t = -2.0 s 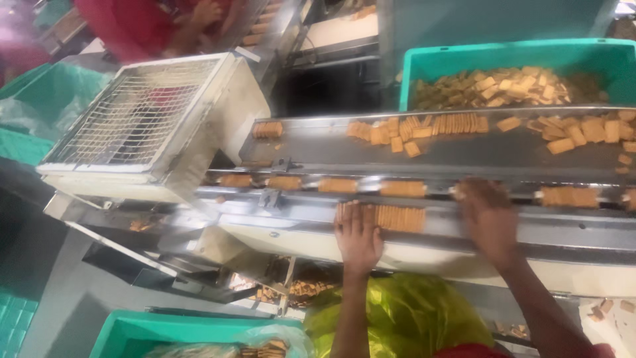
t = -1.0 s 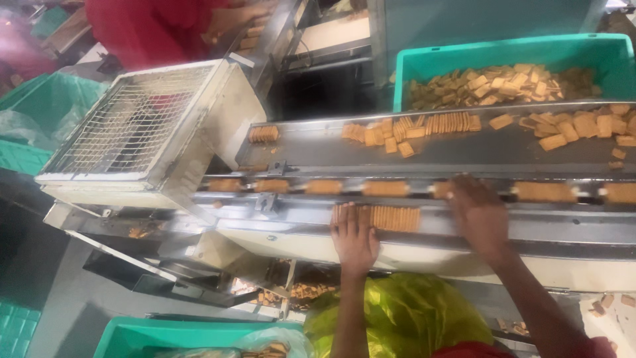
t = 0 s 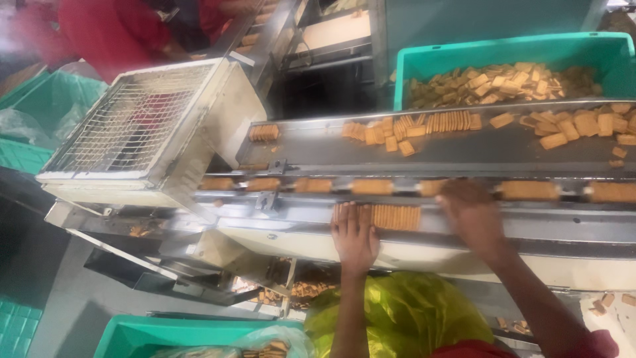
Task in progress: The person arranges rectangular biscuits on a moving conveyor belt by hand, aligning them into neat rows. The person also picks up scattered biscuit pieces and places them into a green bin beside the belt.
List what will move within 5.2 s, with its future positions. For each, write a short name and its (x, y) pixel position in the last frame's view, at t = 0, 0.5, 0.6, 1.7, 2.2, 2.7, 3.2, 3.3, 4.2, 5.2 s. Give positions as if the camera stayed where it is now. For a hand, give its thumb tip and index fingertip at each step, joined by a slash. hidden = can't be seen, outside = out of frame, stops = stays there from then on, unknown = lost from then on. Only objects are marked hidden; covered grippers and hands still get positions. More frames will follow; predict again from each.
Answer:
right hand: (442, 202)/(443, 195) (427, 216)/(419, 189) (427, 217)/(417, 188) (412, 199)/(410, 196) (440, 200)/(436, 192) (451, 190)/(447, 186) (429, 211)/(426, 192) (448, 189)/(449, 186) (424, 215)/(417, 190) (441, 192)/(442, 175)

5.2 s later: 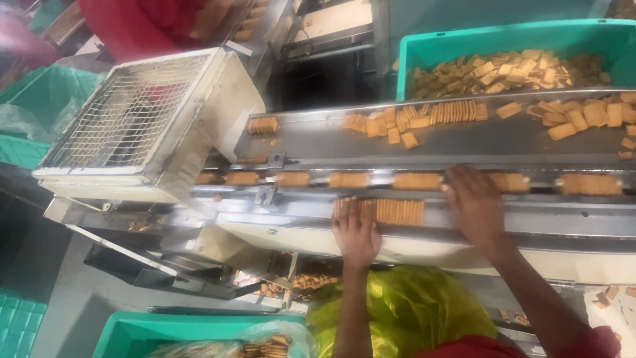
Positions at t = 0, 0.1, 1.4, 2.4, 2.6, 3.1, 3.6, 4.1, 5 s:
right hand: (444, 189)/(445, 172) (429, 203)/(423, 182) (437, 200)/(433, 185) (447, 183)/(448, 177) (428, 202)/(424, 178) (448, 187)/(449, 179) (442, 185)/(438, 174) (440, 190)/(438, 184) (423, 207)/(414, 185)

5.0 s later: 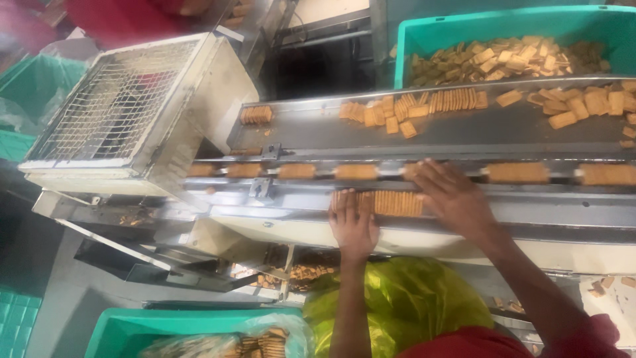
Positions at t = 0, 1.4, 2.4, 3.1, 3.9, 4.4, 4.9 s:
right hand: (423, 200)/(415, 178) (415, 203)/(411, 177) (416, 213)/(408, 182) (436, 183)/(433, 168) (429, 192)/(429, 174) (434, 179)/(433, 170) (417, 207)/(402, 181)

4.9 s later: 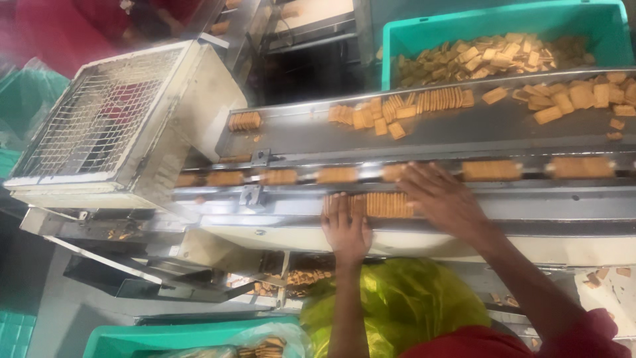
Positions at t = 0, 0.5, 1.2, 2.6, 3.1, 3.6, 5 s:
right hand: (412, 206)/(397, 180) (414, 202)/(406, 177) (416, 195)/(415, 178) (415, 196)/(410, 170) (439, 170)/(437, 165) (413, 204)/(395, 177) (409, 203)/(397, 171)

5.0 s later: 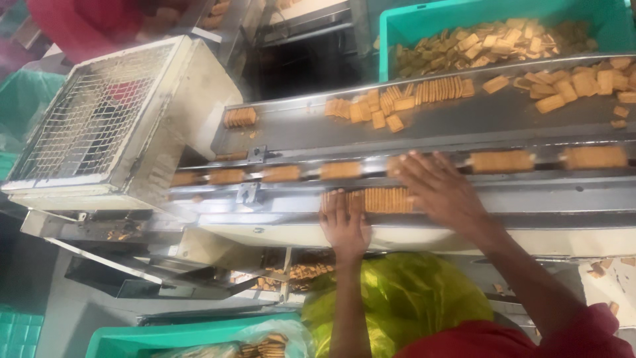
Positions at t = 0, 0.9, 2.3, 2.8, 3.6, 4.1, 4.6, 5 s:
long row of biscuits: (368, 201) (368, 201) (368, 201) (368, 201) (368, 201) (369, 202) (401, 199) (429, 204)
left hand: (360, 214)/(355, 193) (359, 214)/(355, 191) (361, 214)/(356, 191) (361, 213)/(355, 193) (362, 214)/(356, 192) (361, 214)/(354, 192) (401, 211)/(389, 188) (441, 221)/(443, 202)
right hand: (408, 201)/(395, 168) (416, 184)/(418, 158) (427, 170)/(425, 166) (437, 163)/(436, 157) (411, 201)/(400, 174) (425, 178)/(425, 160) (429, 218)/(436, 201) (451, 219)/(449, 197)

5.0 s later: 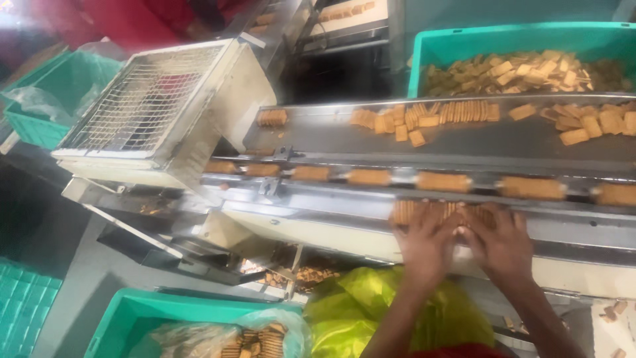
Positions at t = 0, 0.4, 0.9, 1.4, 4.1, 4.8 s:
long row of biscuits: (443, 216) (441, 215) (431, 212) (429, 214) (429, 207) (429, 207)
left hand: (453, 233)/(457, 215) (431, 231)/(431, 213) (409, 220)/(419, 209) (417, 228)/(385, 203) (212, 196)/(207, 190) (314, 220)/(303, 208)
right hand: (463, 234)/(465, 212) (459, 233)/(462, 210) (453, 232)/(474, 192) (531, 193)/(542, 184) (542, 178)/(558, 164) (539, 187)/(544, 179)

